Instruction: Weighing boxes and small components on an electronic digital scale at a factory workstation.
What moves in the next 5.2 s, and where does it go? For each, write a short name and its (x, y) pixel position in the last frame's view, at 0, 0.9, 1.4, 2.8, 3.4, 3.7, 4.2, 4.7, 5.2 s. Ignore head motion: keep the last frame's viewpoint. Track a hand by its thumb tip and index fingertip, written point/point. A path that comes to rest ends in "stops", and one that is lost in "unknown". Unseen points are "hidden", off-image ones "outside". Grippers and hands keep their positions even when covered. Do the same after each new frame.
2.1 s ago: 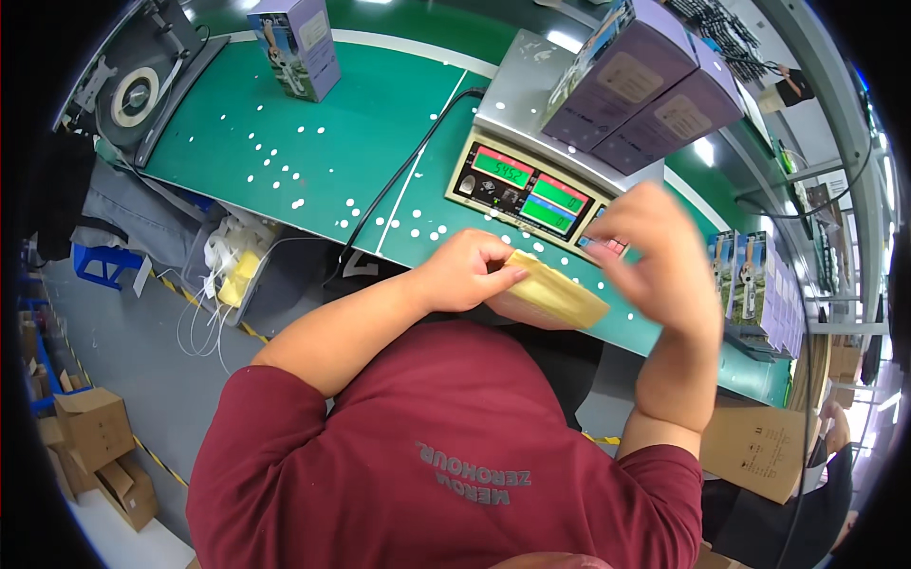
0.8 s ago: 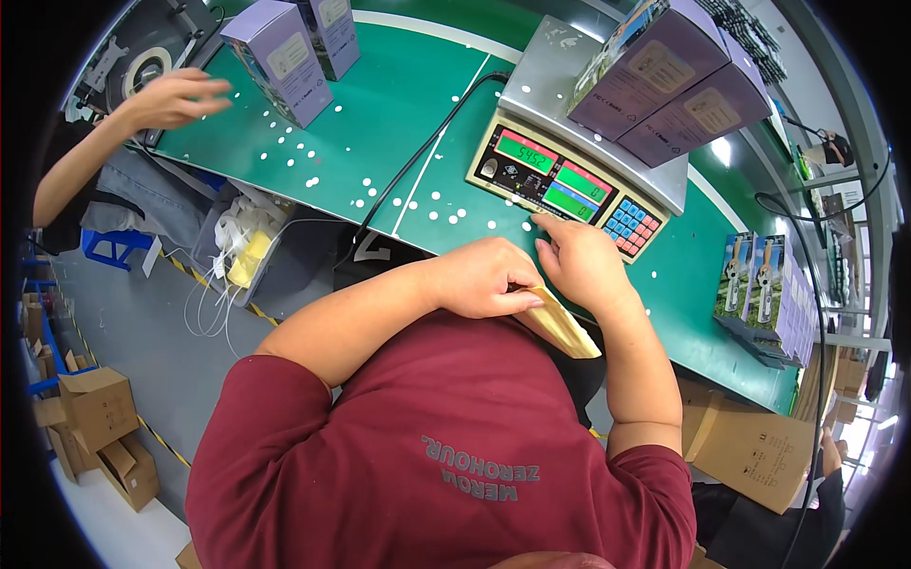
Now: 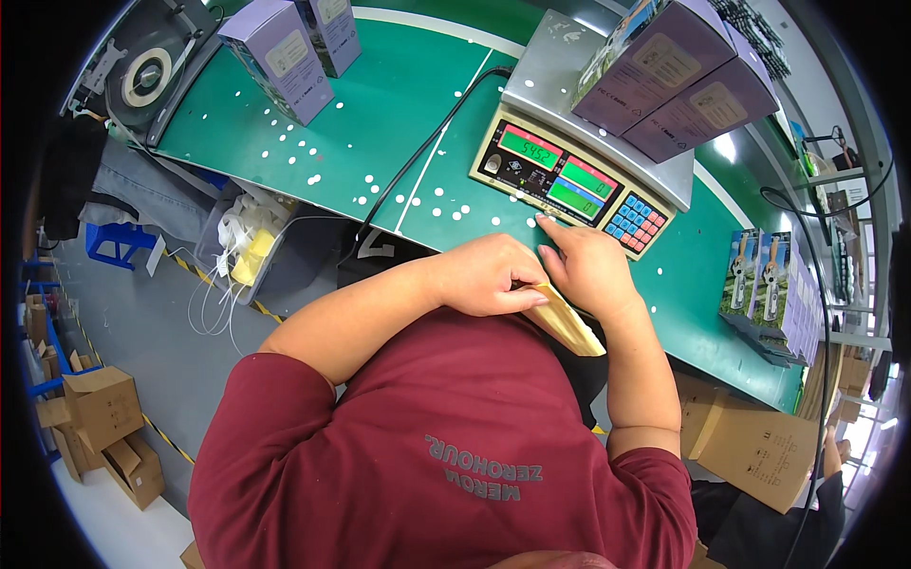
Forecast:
yellow sticker sheet: (567, 321) (566, 325) (563, 323) hidden (562, 319) (550, 311) stops
pair of purple boxes: (676, 80) (676, 80) (676, 80) (676, 80) (676, 80) (671, 87) (735, 304) (721, 263) (728, 259)
right hand: (549, 250)/(544, 218) (539, 226)/(543, 210) (525, 201)/(531, 195) (710, 14)/(712, 16) (698, 49)/outside (690, 74)/(714, 28) (761, 285)/(765, 229) (692, 268)/(716, 235) (715, 271)/(729, 233)

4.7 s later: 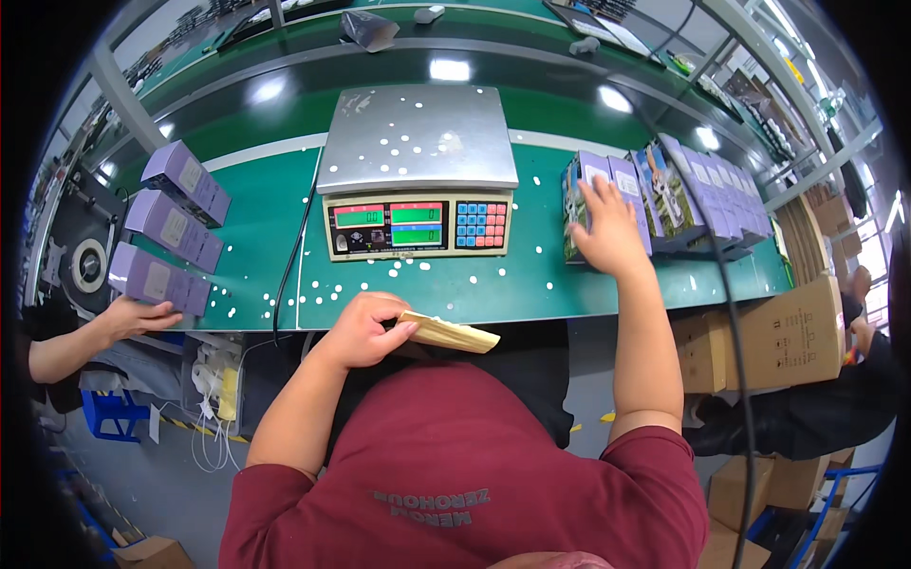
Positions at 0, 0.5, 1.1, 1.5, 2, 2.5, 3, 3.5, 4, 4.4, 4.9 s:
yellow sticker sheet: (450, 334) (451, 333) (455, 333) (267, 271) (243, 251) (223, 297) (211, 308) (235, 284) (269, 202) (381, 160) (380, 308)
pair of purple boxes: (605, 206) (612, 198) (624, 191) (621, 198) stops
pair of purple boxes: (179, 208) (179, 208) (179, 208) (179, 208) (179, 208) (179, 208) (179, 208) (187, 177) (335, 27) (489, 86) (459, 93)
pair of purple boxes: (157, 279) (157, 279) (157, 279) (157, 279) (157, 279) (157, 279) (157, 279) (161, 248) (200, 101) (369, 77) (369, 102)
left hand: (412, 326)/(410, 325) (413, 327)/(412, 325) (417, 328)/(416, 325) (232, 297)/(239, 289) (221, 273)/(224, 261) (212, 324)/(214, 310) (195, 340)/(194, 325) (202, 303)/(201, 286) (208, 209)/(223, 185) (333, 152)/(350, 141) (334, 312)/(343, 302)
right hand: (576, 228)/(584, 185) (605, 216)/(599, 175) (621, 207)/(626, 182) (400, 161)/(380, 139) (232, 173)/(228, 171) (246, 274)/(247, 276) (221, 126)/(235, 116) (202, 132)/(213, 143) (374, 37)/(410, 50) (522, 98)/(538, 96) (429, 298)/(425, 262)

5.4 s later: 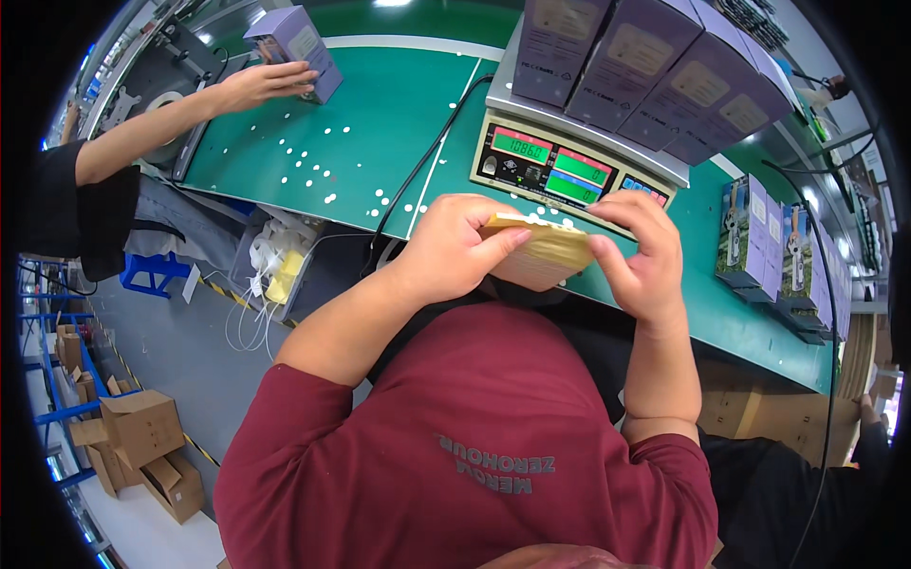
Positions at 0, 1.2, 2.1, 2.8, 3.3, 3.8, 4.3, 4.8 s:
yellow sticker sheet: (541, 252) (575, 251) (587, 232) (567, 208) (573, 212) (557, 198) (537, 199) (554, 260)
left hand: (525, 235)/(522, 232) (549, 233)/(550, 226) (560, 226)/(561, 216) (553, 204)/(557, 195) (544, 210)/(546, 203) (520, 194)/(523, 187) (517, 201)/(518, 194) (528, 245)/(528, 242)
right hand: (587, 238)/(596, 220) (782, 78)/(779, 71) (742, 41)/(743, 36) (616, 197)/(613, 187) (681, 7)/(685, 1) (620, 140)/(618, 129) (582, 180)/(583, 174) outside

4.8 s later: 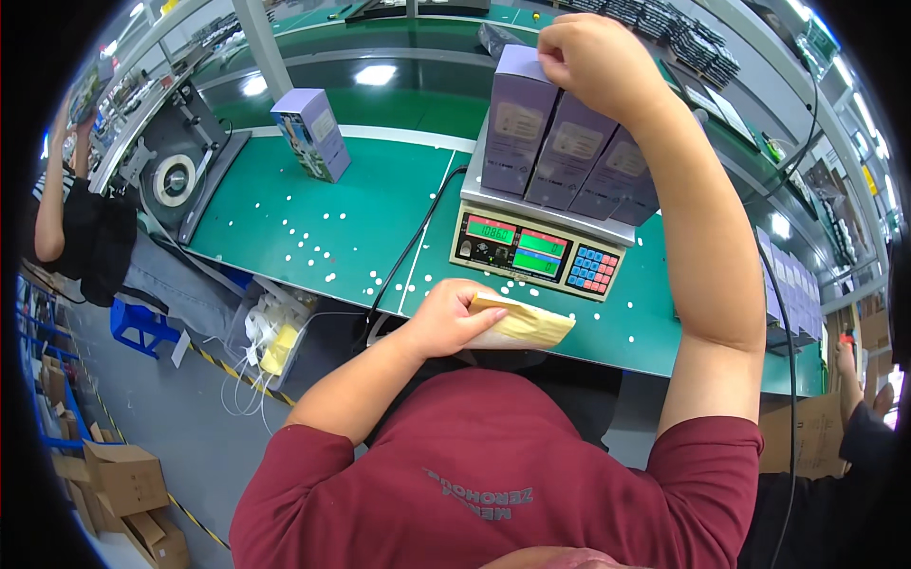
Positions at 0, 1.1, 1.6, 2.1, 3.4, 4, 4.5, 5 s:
yellow sticker sheet: (524, 324) (501, 342) (497, 340) (493, 339) (490, 333) (503, 196) (668, 344) (682, 329)
pair of purple boxes: (623, 178) (746, 247) (739, 285) (745, 273) (742, 275) (758, 285) stops
pair of purple boxes: (547, 135) (547, 135) (547, 135) (547, 135) (547, 135) (547, 135) (721, 245) (704, 266)
left hand: (501, 313)/(501, 311) (483, 323)/(480, 321) (480, 320)/(476, 316) (476, 319)/(471, 314) (468, 311)/(465, 307) (472, 187)/(479, 176) (654, 314)/(656, 310) (676, 303)/(681, 295)
right hand: (552, 55)/(559, 52) (771, 246)/(755, 179) (759, 257)/(744, 232) (706, 304)/(724, 273) (702, 251)/(710, 243) (600, 201)/(608, 163) (703, 278)/(715, 252) (697, 313)/(713, 299)

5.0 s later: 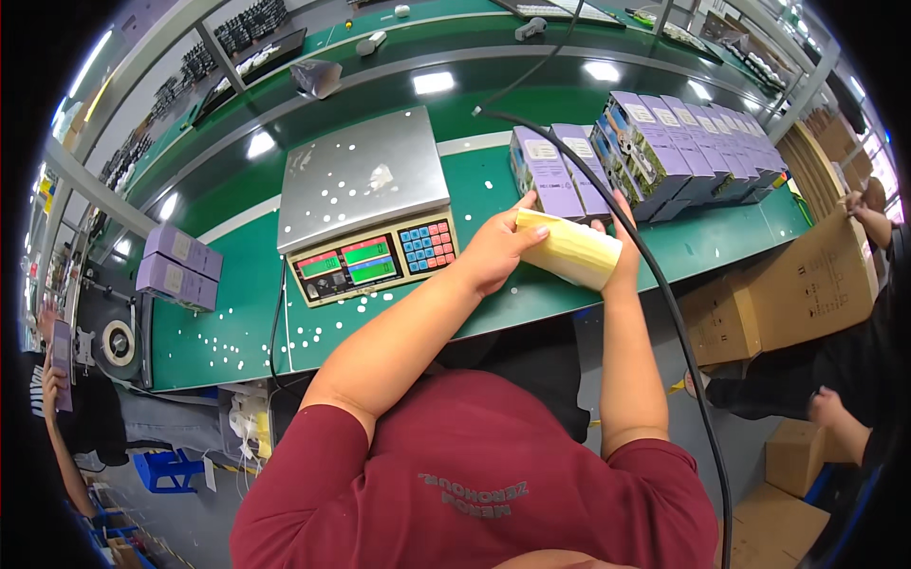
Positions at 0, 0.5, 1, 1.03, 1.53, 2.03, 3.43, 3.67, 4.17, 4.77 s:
yellow sticker sheet: (572, 250) (593, 253) (538, 306) (524, 325) (382, 390) (387, 349) (356, 358) stops
pair of purple boxes: (179, 267) (179, 267) (179, 267) (179, 267) (179, 267) (179, 267) (196, 254) (197, 249) (188, 215) (375, 121)
left hand: (544, 227)/(554, 215) (574, 218)/(582, 208) (510, 295)/(527, 266) (495, 316)/(515, 286) (354, 391)/(360, 390) (357, 356)/(364, 354) (178, 227)/(168, 248) (178, 223)/(169, 244) (176, 192)/(151, 193) (371, 94)/(359, 57)
right hand: (597, 220)/(610, 195) (632, 217)/(626, 199) (611, 211)/(612, 213) (613, 211)/(614, 214) (483, 286)/(481, 283) (401, 359)/(405, 349) (384, 358)/(384, 355) stops

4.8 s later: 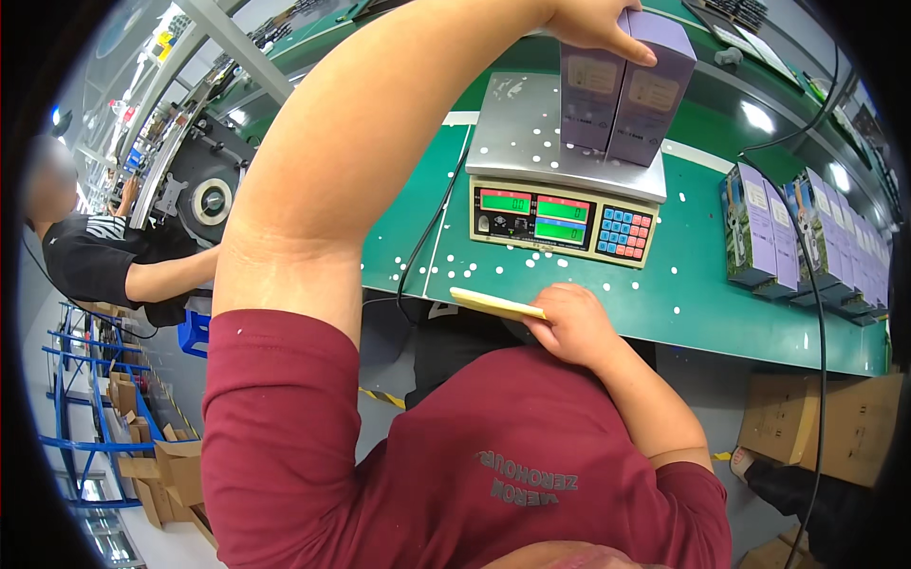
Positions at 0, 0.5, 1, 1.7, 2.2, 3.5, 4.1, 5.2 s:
yellow sticker sheet: (497, 304) (501, 311) (490, 316) (497, 311) (579, 283) (544, 318) (548, 312) (541, 294)
pair of purple boxes: (310, 182) (310, 182) (361, 93) (516, 91) (516, 118) stops
left hand: (653, 67)/(632, 21) (370, 82)/(327, 77) (353, 80)/(343, 28) (521, 69)/outside (506, 376)/(509, 368) (538, 317)/(540, 301) (543, 323)/(545, 315) (525, 283)/(528, 277)
right hand: (532, 321)/(536, 316) (533, 324)/(539, 322) (529, 331)/(532, 327) (533, 326)/(539, 323) (604, 286)/(596, 272) (583, 324)/(580, 310) (594, 303)/(588, 301) (612, 251)/(602, 235)

